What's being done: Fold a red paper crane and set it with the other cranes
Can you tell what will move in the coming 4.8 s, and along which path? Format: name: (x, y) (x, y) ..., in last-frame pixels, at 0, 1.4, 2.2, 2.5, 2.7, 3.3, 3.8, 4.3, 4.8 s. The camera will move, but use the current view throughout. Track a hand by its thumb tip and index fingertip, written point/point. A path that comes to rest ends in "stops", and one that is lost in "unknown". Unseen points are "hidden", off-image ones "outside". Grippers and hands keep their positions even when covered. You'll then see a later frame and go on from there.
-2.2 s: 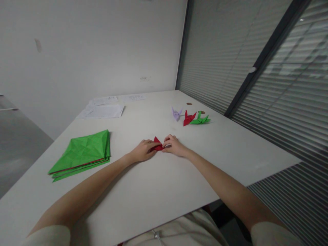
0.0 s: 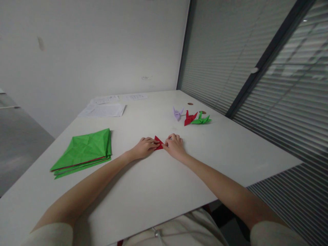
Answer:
left hand: (156, 149)/(161, 147) (157, 148)/(160, 145) (158, 149)/(160, 139) (159, 153)/(160, 138) (160, 143)/(161, 142) (164, 143)/(161, 146) (158, 135)/(160, 137) (158, 136)/(158, 139) (159, 138)/(159, 141)
right hand: (163, 145)/(166, 147) (160, 150)/(157, 151) (161, 148)/(160, 144) (163, 143)/(162, 143) (165, 138)/(166, 137) (162, 141)/(165, 142) (164, 137)/(165, 138) stops

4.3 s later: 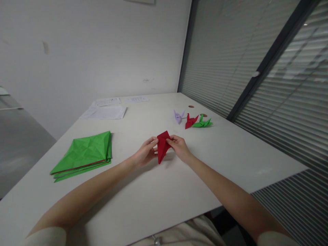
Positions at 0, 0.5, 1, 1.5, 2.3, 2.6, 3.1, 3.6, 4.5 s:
partly folded red origami paper: (163, 146) (164, 147) (161, 151) (159, 147) (162, 144) (164, 147) (164, 153) (164, 156) (163, 156)
left hand: (159, 140)/(159, 142) (160, 142)/(160, 145) (164, 149)/(159, 139) (160, 147)/(160, 140) (156, 145)/(157, 140) (158, 143)/(157, 143) (158, 152)/(159, 148) (162, 165)/(166, 158) (160, 155)/(156, 156)
right hand: (166, 139)/(167, 139) (165, 140)/(167, 141) (163, 144)/(162, 144) (165, 140)/(166, 142) (168, 143)/(165, 133) (168, 146)/(163, 142) (166, 149)/(167, 146) (169, 152)/(167, 154) (171, 161)/(165, 155)

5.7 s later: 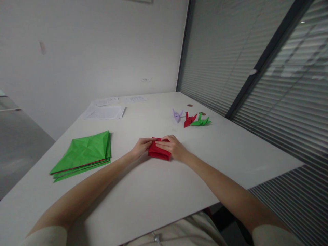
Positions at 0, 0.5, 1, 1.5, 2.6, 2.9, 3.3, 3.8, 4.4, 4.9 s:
left hand: (155, 143)/(158, 140) (155, 148)/(160, 140) (157, 145)/(159, 144) (156, 147)/(158, 144) (156, 146)/(155, 152) (155, 150)/(154, 153) (157, 147)/(153, 155) (155, 140)/(155, 134) (164, 160)/(160, 154) (160, 156)/(159, 157)
right hand: (161, 149)/(154, 145) (162, 148)/(155, 145) (163, 150)/(156, 148) (164, 147)/(158, 146) (163, 144)/(166, 148) (164, 148)/(166, 150) (162, 150)/(164, 153) (167, 148)/(163, 131) (163, 149)/(155, 139) (166, 147)/(159, 146)

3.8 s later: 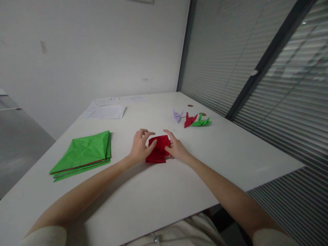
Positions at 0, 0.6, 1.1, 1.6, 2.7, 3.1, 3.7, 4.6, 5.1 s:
partly folded red origami paper: (158, 150) (158, 148) (161, 148) (161, 149) (161, 153) (161, 153) (162, 153) (156, 153) (156, 159)
left hand: (155, 140)/(155, 134) (165, 160)/(160, 154) (160, 157)/(159, 158) (164, 159)/(161, 159) (161, 156)/(161, 152) (160, 156)/(162, 152) (160, 155)/(162, 152) (151, 147)/(156, 141) (152, 150)/(157, 150)
right hand: (167, 148)/(163, 131) (164, 149)/(155, 139) (167, 147)/(160, 146) (169, 152)/(167, 153) (169, 149)/(170, 150) (171, 149)/(172, 150) (172, 148)/(174, 148) (168, 146)/(169, 146) (170, 153)/(169, 152)

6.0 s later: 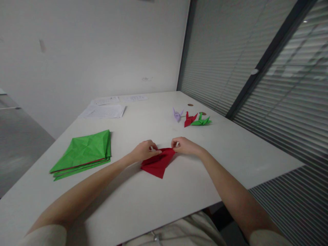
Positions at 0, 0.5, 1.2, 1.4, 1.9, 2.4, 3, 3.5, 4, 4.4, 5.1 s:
partly folded red origami paper: (159, 161) (161, 156) (163, 150) (163, 150) (164, 152) (165, 153) (166, 158) (165, 158) (165, 159) stops
left hand: (159, 150)/(157, 151) (155, 135)/(155, 136) (161, 139)/(163, 138) (158, 135)/(164, 140) (164, 144)/(163, 141) (163, 142)/(164, 144) (166, 150)/(166, 149) (166, 151)/(165, 149) (166, 147)/(165, 149) (165, 148)/(164, 149) (166, 150)/(165, 151)
right hand: (175, 150)/(173, 150) (173, 138)/(173, 137) (172, 136)/(172, 137) (171, 136)/(171, 136) (169, 139)/(171, 128) (169, 135)/(168, 134) (168, 135)/(168, 134) (166, 138)/(166, 138) stops

